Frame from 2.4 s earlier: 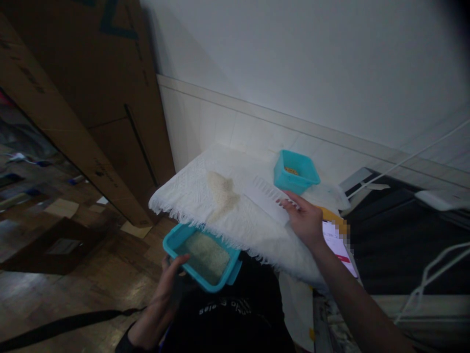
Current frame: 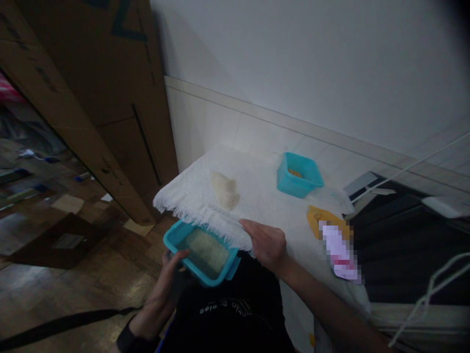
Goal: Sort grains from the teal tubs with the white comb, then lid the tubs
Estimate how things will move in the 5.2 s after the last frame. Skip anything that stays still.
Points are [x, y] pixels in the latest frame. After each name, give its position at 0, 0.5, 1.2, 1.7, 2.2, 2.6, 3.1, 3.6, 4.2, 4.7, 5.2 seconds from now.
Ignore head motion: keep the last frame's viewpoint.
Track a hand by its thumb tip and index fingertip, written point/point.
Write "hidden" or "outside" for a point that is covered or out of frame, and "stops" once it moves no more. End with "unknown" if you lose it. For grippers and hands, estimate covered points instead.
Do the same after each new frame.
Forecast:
white slotted plastic comb: [225, 220] [208, 233] [234, 215] [224, 209] [222, 204] [214, 226] [228, 214] [227, 208] [217, 211] [220, 204] [208, 228]
right hand: [252, 231]/[233, 224] [240, 249]/[219, 244] [257, 221]/[242, 216] [245, 219]/[230, 215] [239, 211]/[226, 208] [236, 234]/[220, 229] [250, 225]/[234, 219] [247, 215]/[233, 212] [239, 221]/[223, 216] [241, 212]/[225, 208] [236, 241]/[217, 236]

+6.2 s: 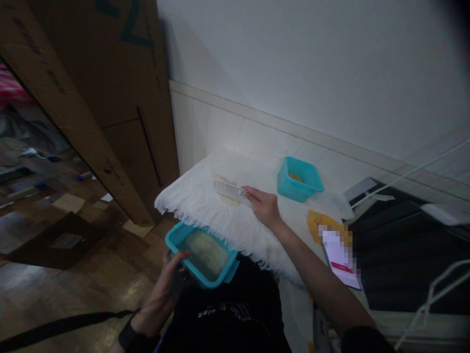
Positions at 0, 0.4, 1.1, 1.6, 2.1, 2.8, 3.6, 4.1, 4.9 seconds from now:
white slotted plastic comb: [231, 191] [223, 203] [220, 202] [221, 203] [221, 202] [244, 219] [264, 222] [251, 233] [246, 227]
right hand: [245, 193]/[238, 190] [241, 206]/[231, 201] [237, 206]/[226, 202] [238, 210]/[224, 207] [238, 209]/[224, 205] [263, 233]/[247, 226] [276, 216]/[278, 211] [260, 225]/[260, 221] [254, 218]/[255, 215]

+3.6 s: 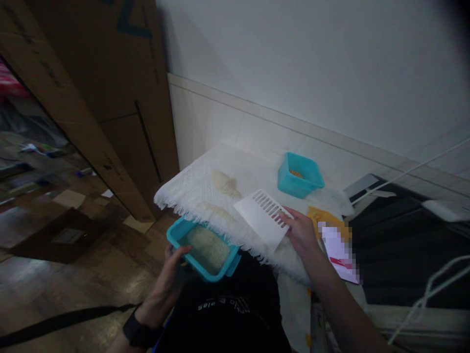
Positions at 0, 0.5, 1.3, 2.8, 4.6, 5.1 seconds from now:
teal tub of white rice: [203, 248] [203, 249] [199, 246] [192, 244] hidden [215, 264]
white slotted plastic comb: [263, 218] [250, 229] [245, 223] [228, 205] [261, 201] [247, 195]
left hand: [194, 245]/[184, 240] [195, 246]/[184, 243] [192, 244]/[180, 241] [185, 241]/[173, 238] unknown
right hand: [275, 212]/[277, 207] [259, 221]/[259, 217] [253, 214]/[255, 211] [235, 197]/[237, 196] [271, 202]/[271, 202] [256, 199]/[258, 201]

